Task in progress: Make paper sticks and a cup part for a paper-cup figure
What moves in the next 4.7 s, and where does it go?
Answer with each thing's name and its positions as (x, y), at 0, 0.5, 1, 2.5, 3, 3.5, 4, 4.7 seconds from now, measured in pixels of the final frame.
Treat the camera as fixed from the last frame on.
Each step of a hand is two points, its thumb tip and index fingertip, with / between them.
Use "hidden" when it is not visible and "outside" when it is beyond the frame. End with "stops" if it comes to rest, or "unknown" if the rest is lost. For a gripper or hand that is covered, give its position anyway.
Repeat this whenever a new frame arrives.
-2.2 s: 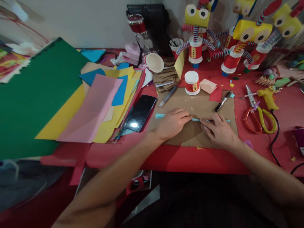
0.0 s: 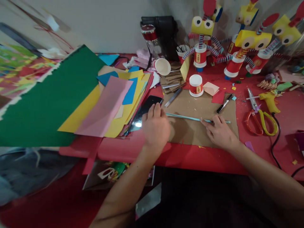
light blue paper strip: (195, 119) (197, 119) (197, 120) (197, 125) (205, 117) (212, 118) (211, 122) (213, 122)
left hand: (166, 117)/(171, 109) (196, 118)/(198, 120) (192, 119)/(195, 123) (188, 127)/(191, 122) (194, 115)/(197, 119) (194, 117)/(199, 120) (191, 117)/(195, 122) (195, 119)/(200, 122)
right hand: (207, 128)/(200, 120) (207, 125)/(201, 121) (201, 122)/(200, 124) (206, 124)/(200, 124) (212, 120)/(206, 119) (209, 119)/(204, 121) (207, 121)/(203, 125) (206, 122)/(200, 123)

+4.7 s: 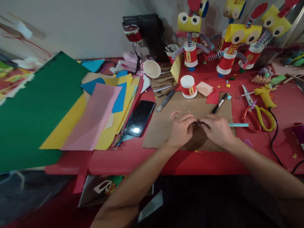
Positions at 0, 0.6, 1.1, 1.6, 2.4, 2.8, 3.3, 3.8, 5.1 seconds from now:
light blue paper strip: (209, 123) (211, 123) (212, 122) (211, 123) (205, 123) (203, 121) (196, 121) (197, 119) (198, 117)
left hand: (191, 122)/(196, 124) (191, 119)/(194, 123) (184, 117)/(187, 121) (181, 116)/(186, 115) (189, 121)/(192, 125) (189, 122)/(191, 122) (186, 119)/(188, 123) (178, 120)/(181, 121) (179, 119)/(181, 117)
right hand: (202, 123)/(196, 125) (203, 122)/(199, 126) (206, 121)/(201, 124) (206, 123)/(202, 124) (203, 123)/(199, 125) (209, 120)/(205, 123) (209, 120)/(204, 122) (214, 117)/(209, 120) (219, 115)/(213, 115)

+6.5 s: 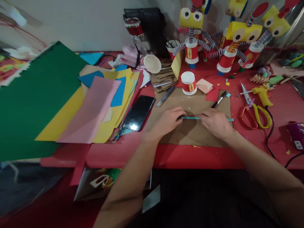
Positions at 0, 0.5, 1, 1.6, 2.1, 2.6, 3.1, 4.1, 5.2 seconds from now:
light blue paper strip: (196, 118) (198, 118) (198, 118) (199, 119) (194, 122) (187, 119) (196, 117) (196, 102) (166, 93)
left hand: (182, 117)/(186, 118) (180, 122)/(186, 120) (190, 119)/(196, 119) (192, 119)/(197, 120) (186, 122)/(186, 125) (165, 121)/(166, 126) (191, 117)/(195, 120) (196, 101)/(195, 103) (161, 88)/(167, 87)
right hand: (202, 119)/(198, 120) (202, 118)/(200, 121) (204, 119)/(200, 118) (205, 120)/(200, 118) (206, 119)/(203, 122) (209, 118)/(206, 120) (209, 115)/(205, 117) (216, 104)/(216, 105) (215, 107)/(209, 110)

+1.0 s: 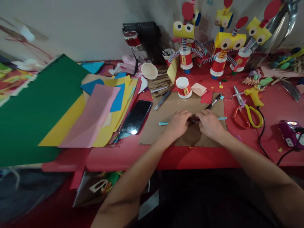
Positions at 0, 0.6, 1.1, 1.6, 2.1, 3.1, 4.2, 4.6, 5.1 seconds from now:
light blue paper strip: (194, 120) (195, 121) (190, 124) (183, 121) (192, 119) (189, 105) (161, 97) (173, 110) (171, 102)
left hand: (186, 121)/(192, 121) (188, 121)/(193, 122) (181, 124)/(182, 127) (162, 124)/(163, 128) (186, 119)/(190, 122) (190, 104)/(189, 106) (157, 93)/(162, 92) (170, 99)/(169, 100) (168, 94)/(163, 95)
right hand: (199, 120)/(196, 120) (200, 122)/(196, 120) (201, 121)/(198, 124) (204, 119)/(201, 122) (204, 117)/(201, 119) (207, 106)/(208, 106) (207, 109)/(202, 112) (214, 104)/(210, 105) (216, 101)/(216, 100)

